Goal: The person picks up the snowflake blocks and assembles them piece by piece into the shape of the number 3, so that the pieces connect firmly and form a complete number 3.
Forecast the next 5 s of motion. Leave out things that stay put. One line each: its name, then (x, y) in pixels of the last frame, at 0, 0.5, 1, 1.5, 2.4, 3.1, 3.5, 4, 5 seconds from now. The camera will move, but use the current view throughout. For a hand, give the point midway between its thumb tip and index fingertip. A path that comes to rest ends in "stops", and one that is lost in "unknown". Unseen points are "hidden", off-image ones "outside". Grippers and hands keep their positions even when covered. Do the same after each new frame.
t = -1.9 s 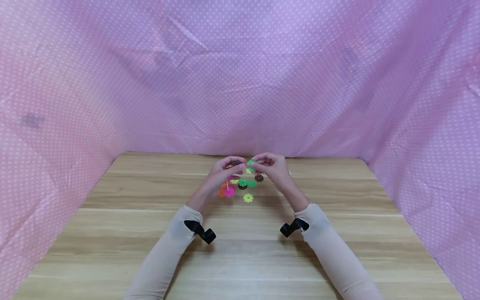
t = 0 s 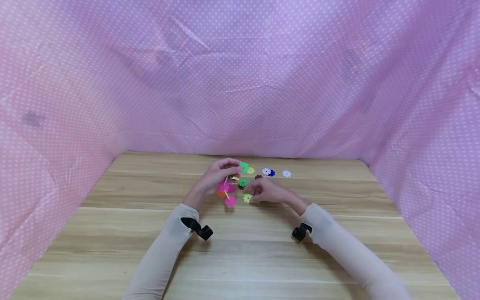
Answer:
yellow snowflake block: (247, 197) (248, 198) (256, 187) (254, 168) (250, 171) (250, 173) (250, 172) (247, 170) (243, 172)
right hand: (245, 198) (246, 201) (253, 186) (254, 168) (250, 172) (250, 174) (250, 173) (246, 171) (248, 188)

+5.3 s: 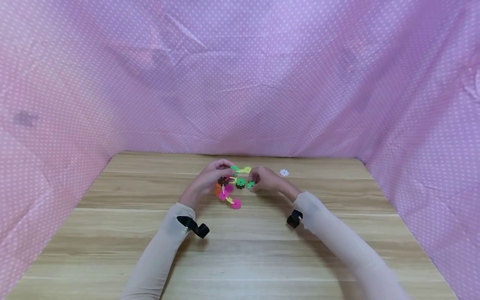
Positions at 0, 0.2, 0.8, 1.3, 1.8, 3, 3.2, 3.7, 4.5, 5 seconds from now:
green snowflake block: (251, 184) (253, 185) (252, 167) (249, 168) stops
right hand: (248, 188) (251, 186) (252, 167) (249, 168) stops

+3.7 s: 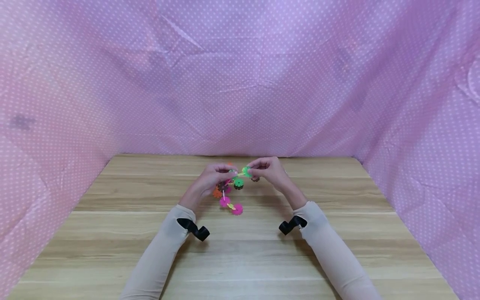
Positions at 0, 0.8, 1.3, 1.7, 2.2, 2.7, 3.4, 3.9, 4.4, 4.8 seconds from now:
green snowflake block: (234, 171) (234, 173) (234, 173) (231, 171) (225, 168) (223, 170) (222, 173) stops
green snowflake block: (246, 172) (246, 169) (245, 170) (245, 171) (240, 167) (236, 164) stops
green snowflake block: (239, 182) (239, 182) (239, 182) (239, 182) (239, 182) (239, 182) (242, 185) (247, 179) (246, 167) (245, 164)
left hand: (235, 173) (234, 168) (234, 167) (238, 173) (232, 169) (229, 166) stops
right hand: (246, 170) (246, 167) (245, 168) (244, 170) (247, 172) (240, 183) (240, 187) (245, 179) (244, 167) (244, 164)

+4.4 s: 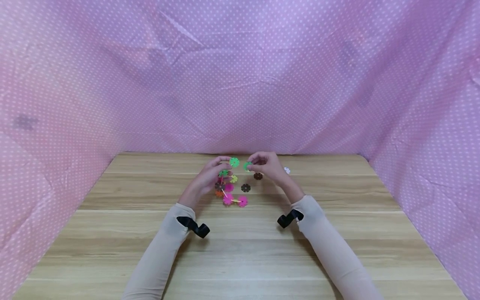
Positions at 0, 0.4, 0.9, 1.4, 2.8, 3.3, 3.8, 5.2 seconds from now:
green snowflake block: (224, 172) (227, 173) (227, 175) (228, 179) (227, 180) (226, 180) (224, 182) (223, 184)
right hand: (246, 165) (246, 163) (245, 163) (243, 166) (242, 170) (242, 171) (244, 173) (242, 191)

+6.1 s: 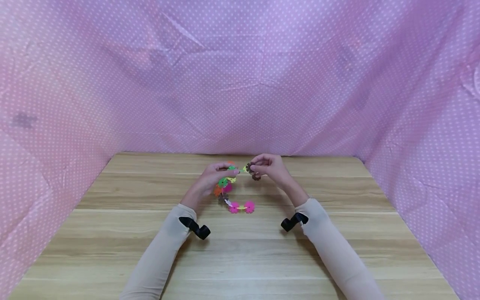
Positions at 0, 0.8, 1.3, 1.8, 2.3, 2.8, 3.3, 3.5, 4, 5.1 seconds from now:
dark brown snowflake block: (251, 167) (248, 171) (249, 173) (251, 173) (249, 170) (249, 169) (248, 171) (247, 171) (243, 170) (240, 167)
right hand: (250, 167) (247, 170) (248, 172) (249, 171) (250, 168) (249, 167) (247, 169) (248, 167) (254, 174) (254, 179)

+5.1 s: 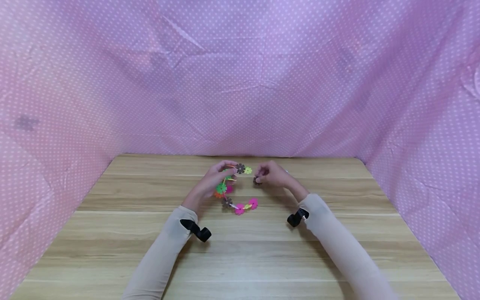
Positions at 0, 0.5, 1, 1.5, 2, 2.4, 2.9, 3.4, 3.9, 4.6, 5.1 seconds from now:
multicolored snowflake block chain: (223, 192) (223, 192) (221, 192) (221, 195) (220, 198) (220, 199) (220, 199) (215, 198) stops
green snowflake block: (221, 188) (221, 188) (220, 186) (218, 190) (218, 193) (219, 194) (219, 194) (214, 194) stops
dark brown snowflake block: (240, 168) (242, 170) (242, 170) (241, 173) (240, 177) (241, 180) (241, 180) (239, 180) stops
brown snowflake block: (257, 181) (253, 169) (252, 168) (250, 171) (249, 176) (250, 180) (250, 180) (247, 180) (244, 179) stops
left hand: (235, 169) (236, 170) (236, 169) (237, 172) (238, 177) (240, 180) (240, 180) (238, 181) (236, 179) stops
right hand: (255, 180) (251, 169) (250, 169) (247, 172) (246, 177) (246, 182) (245, 182) (249, 182) (278, 170) (283, 174) (281, 179)

